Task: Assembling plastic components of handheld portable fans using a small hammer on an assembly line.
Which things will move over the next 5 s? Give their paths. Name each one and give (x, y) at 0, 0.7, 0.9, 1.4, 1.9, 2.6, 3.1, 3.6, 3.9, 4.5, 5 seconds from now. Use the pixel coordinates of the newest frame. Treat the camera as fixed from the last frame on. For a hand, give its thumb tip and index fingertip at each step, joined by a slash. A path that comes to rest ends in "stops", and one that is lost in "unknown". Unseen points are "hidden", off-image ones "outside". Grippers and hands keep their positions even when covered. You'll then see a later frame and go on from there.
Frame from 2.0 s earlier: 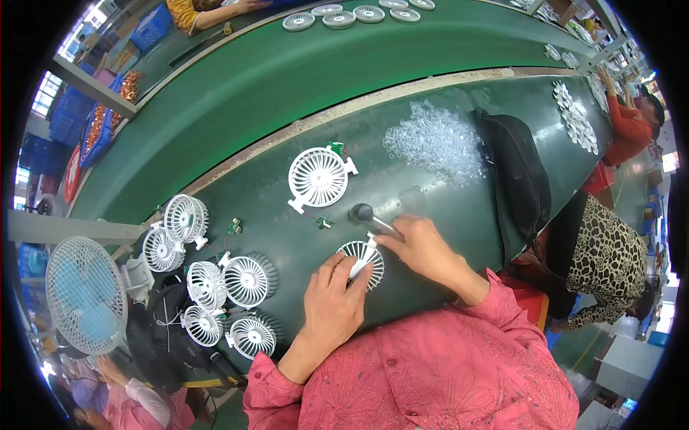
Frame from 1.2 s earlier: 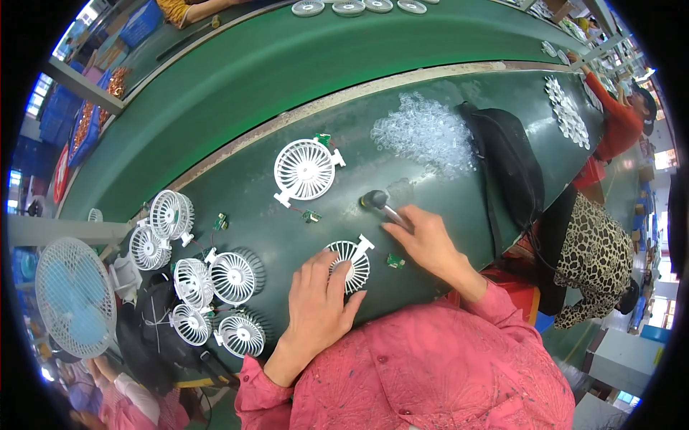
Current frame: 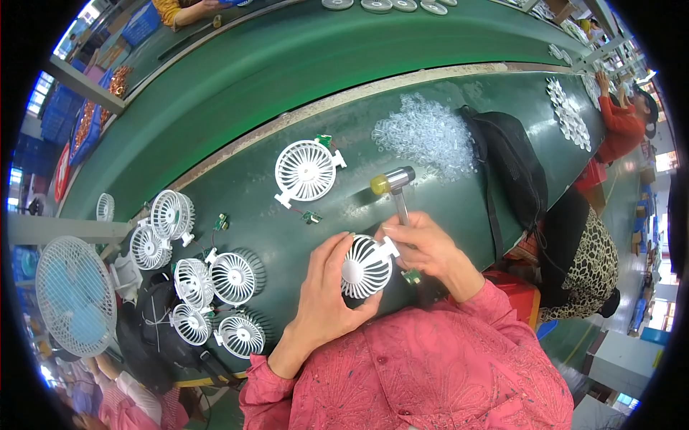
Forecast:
small hammer with yellow and black head: (401, 204) (391, 218) (406, 203) (428, 200) (530, 180) (539, 161) (547, 169) (503, 167) (399, 194) (364, 205) (357, 203)
white fan grille housing: (364, 266) (352, 264) (354, 260) (297, 172) (308, 154) stops
white fan grille housing: (171, 214) (171, 214) (171, 214) (171, 214) (171, 214) (171, 214) (175, 210) (171, 214) (350, 235) (349, 230) (337, 231)
left hand: (373, 290)/(352, 238) (365, 286)/(343, 238) (366, 284)/(342, 233) (307, 217)/(303, 199) (295, 202)/(269, 170) (322, 191)/(287, 153) (179, 228)/(167, 219) (159, 235)/(159, 229) (344, 276)/(345, 264) (355, 271)/(358, 259) (344, 268)/(344, 259)
right hand: (388, 225)/(379, 239) (377, 244)/(376, 237) (384, 239)/(377, 235) (407, 221)/(406, 218) (517, 178)/(511, 180) (528, 159)/(523, 159) (533, 170)/(527, 167) (485, 178)/(478, 181) (397, 223)/(387, 220) (354, 243)/(357, 217) (350, 243)/(358, 224)

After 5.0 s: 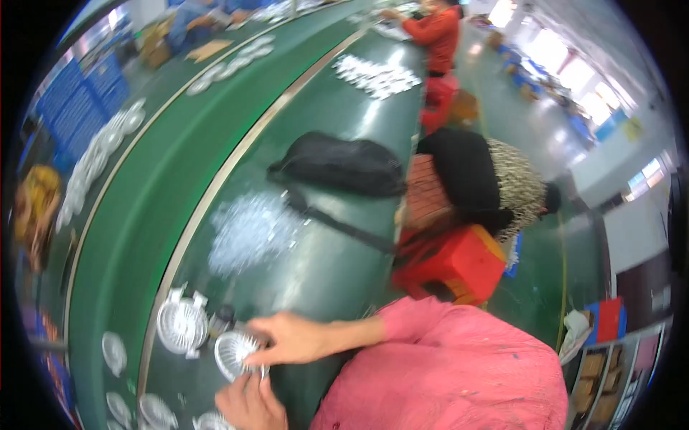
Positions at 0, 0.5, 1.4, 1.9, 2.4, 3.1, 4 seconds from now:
small hammer with yellow and black head: (239, 326) (259, 311) (255, 286) (272, 311) (275, 340) (283, 345) (291, 382)
white fan grille housing: (240, 355) (248, 337) (258, 331) (236, 332) (233, 337) (234, 337) (240, 339)
left hand: (261, 378)/(255, 373) (278, 365)/(263, 357) (278, 377)/(272, 366) (244, 360)/(252, 344) (247, 360)/(248, 349) (246, 362)/(254, 348) (272, 368)/(223, 356)
right hand: (252, 358)/(256, 336) (266, 343)/(248, 309) (264, 313)/(255, 299) (267, 342)/(256, 318) (280, 358)/(286, 356) (292, 362)/(289, 360) (296, 363)/(265, 356)

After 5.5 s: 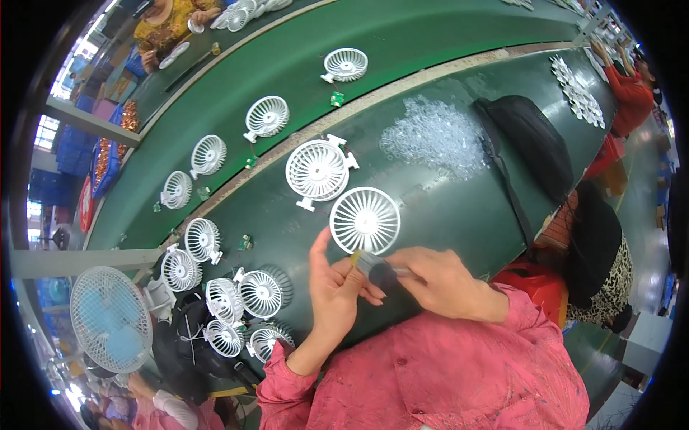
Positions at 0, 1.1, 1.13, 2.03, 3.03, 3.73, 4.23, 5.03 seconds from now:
small hammer with yellow and black head: (388, 274) (411, 215) (410, 215) (398, 222) (373, 233) (475, 208) (578, 204) (571, 167)
white fan grille housing: (364, 220) (385, 272) (385, 272) (384, 276) (397, 274) (449, 261) (562, 189) (548, 155)
white fan grille housing: (346, 64) (346, 64) (346, 64) (346, 64) (449, 39) (383, 79) (339, 156) (323, 165)
white fan grille housing: (267, 116) (294, 100) (293, 101) (279, 224) stops
white fan grille housing: (208, 155) (208, 155) (208, 155) (261, 108) (419, 33) (329, 83) (297, 156) (297, 166)
left hand: (362, 264)/(333, 229) (298, 121)/(295, 116) (296, 121)/(293, 116) (262, 131)/(256, 127) (422, 53)/(420, 49) (315, 151)/(311, 141) (310, 212)/(306, 203) (325, 199)/(285, 157)
right hand: (400, 279)/(392, 260) (399, 241)/(402, 248) (398, 242)/(402, 248) (390, 249)/(394, 256) (384, 258)/(385, 258) (469, 228)/(465, 235) (580, 194)/(576, 195) (569, 163)/(564, 158)

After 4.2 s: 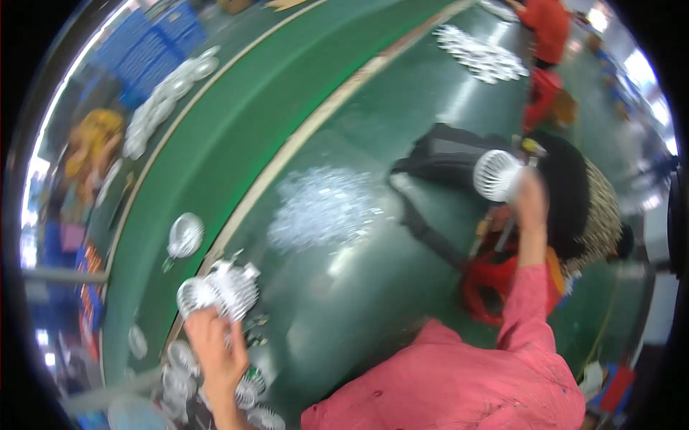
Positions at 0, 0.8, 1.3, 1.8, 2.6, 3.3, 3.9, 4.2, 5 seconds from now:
small hammer with yellow and black head: (522, 183) (501, 147) (504, 149) (506, 146) (513, 151) (494, 159) (532, 148) (536, 149) (528, 147)
white fan grille housing: (498, 175) (471, 146) (471, 145) (475, 145) (483, 152) (455, 157) (504, 150) (508, 148) (503, 142)
white fan grille housing: (224, 290) (229, 294) (233, 285) (232, 297) (233, 310) stops
white fan grille housing: (199, 298) (203, 306) (217, 293) (221, 306) (227, 320) stops
white fan grille housing: (185, 234) (185, 234) (185, 234) (185, 234) (224, 174) (186, 177) (132, 284) (149, 282) (192, 374)
white fan grille housing: (137, 342) (137, 342) (137, 342) (137, 342) (137, 342) (137, 342) (137, 342) (149, 287) (196, 375)
left hand: (236, 327)/(227, 324) (242, 313)/(193, 299) (251, 299)/(212, 275) (222, 311)/(184, 296) (217, 199)/(215, 183) (178, 199)/(174, 196) (147, 289)/(142, 288) (170, 283)/(163, 285) (231, 376)/(222, 382)
right hand: (521, 171)/(517, 174) (498, 142)/(489, 140) (498, 140)/(492, 144) (501, 142)/(495, 146) (508, 150)/(500, 144) (497, 156)/(491, 156) (526, 156)/(520, 146) (530, 153)/(522, 145) (524, 151)/(517, 140)

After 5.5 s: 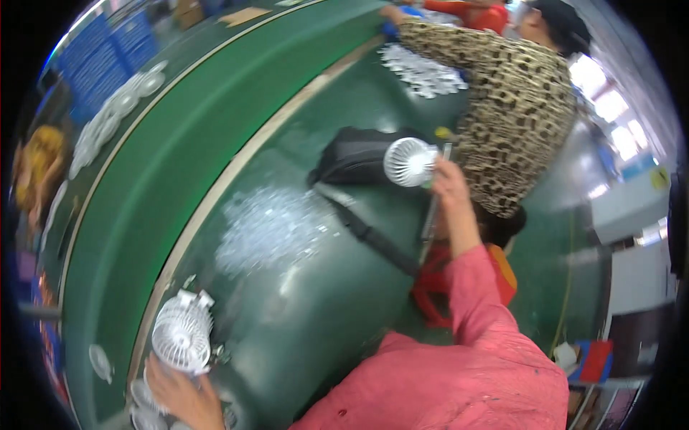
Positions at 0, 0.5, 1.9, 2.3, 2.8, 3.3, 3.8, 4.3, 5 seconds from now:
small hammer with yellow and black head: (444, 161) (453, 161) (456, 137) (471, 137) (470, 132) (453, 136) (441, 143) (453, 205) (422, 201)
white fan grille housing: hidden hidden hidden hidden hidden hidden hidden (169, 277) (149, 159)
white fan grille housing: (409, 162) (416, 163) (423, 140) (444, 136) (442, 135) (421, 137) (408, 150) (423, 183) (395, 260)
white fan grille housing: hidden hidden hidden hidden hidden hidden hidden (173, 272) (149, 165)
white fan grille housing: (184, 329) (184, 329) hidden hidden hidden hidden hidden (169, 280) (152, 155)
white fan grille housing: (174, 370) (162, 386) (177, 308) (181, 308) (182, 313) (167, 316) (170, 315) (162, 287) (154, 145)
white fan grille housing: (180, 339) (180, 339) hidden hidden hidden hidden hidden (165, 284) (151, 150)
left hand: (193, 371)/(163, 356) (188, 380)/(149, 372) (209, 319)/(143, 317) (215, 311)/(148, 313) (216, 321)/(150, 321) (200, 364)/(136, 357) (165, 357)/(165, 337) (158, 289)/(172, 280) (144, 162)/(156, 179)
right hand: (441, 157)/(438, 158) (447, 155)/(442, 159) (451, 132)/(447, 140) (467, 136)/(462, 137) (465, 132)/(460, 135) (452, 130)/(447, 137) (439, 142)/(433, 146) (446, 158)/(439, 159) (416, 217)/(418, 224)

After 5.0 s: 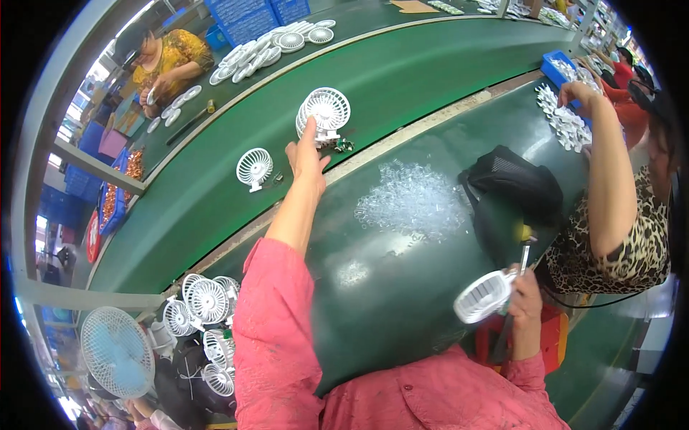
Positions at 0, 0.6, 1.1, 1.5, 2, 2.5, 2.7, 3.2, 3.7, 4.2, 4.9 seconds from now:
small hammer with yellow and black head: (523, 261) (378, 276) (366, 279) (374, 292) (415, 231) (385, 272) (371, 283) (370, 284) (371, 286) (364, 291) (427, 293)
white fan grille housing: (482, 297) (339, 322) (332, 322) (330, 325) (326, 331) (338, 339) (345, 341) (345, 340) (344, 339) (331, 339) (263, 252)
white fan grille housing: (313, 123) (325, 130) (325, 130) hidden hidden hidden hidden hidden hidden hidden hidden
white fan grille housing: (326, 110) (505, 144) (505, 144) (505, 144) (505, 144) (505, 144) (505, 144) (505, 144) (505, 144) hidden hidden
white fan grille housing: (323, 113) (338, 113) (338, 113) hidden hidden hidden hidden hidden hidden hidden hidden
left hand: (311, 118)/(310, 135) (357, 357)/(345, 334) (347, 343)/(338, 325) (345, 345)/(336, 328) (348, 346)/(315, 321) (352, 352)/(321, 321) (358, 356)/(326, 325) (359, 354)/(327, 321) (358, 352)/(325, 319) (353, 349)/(318, 320) (270, 306)/(251, 291)
right hand: (513, 271)/(511, 278) (362, 291)/(367, 298) (367, 296)/(373, 288) (384, 302)/(386, 299) (418, 241)/(423, 239) (378, 292)/(373, 295) (368, 300)/(363, 308) (364, 302)/(358, 314) (364, 305)/(355, 314) (356, 317)/(358, 315) (386, 295)/(387, 301)

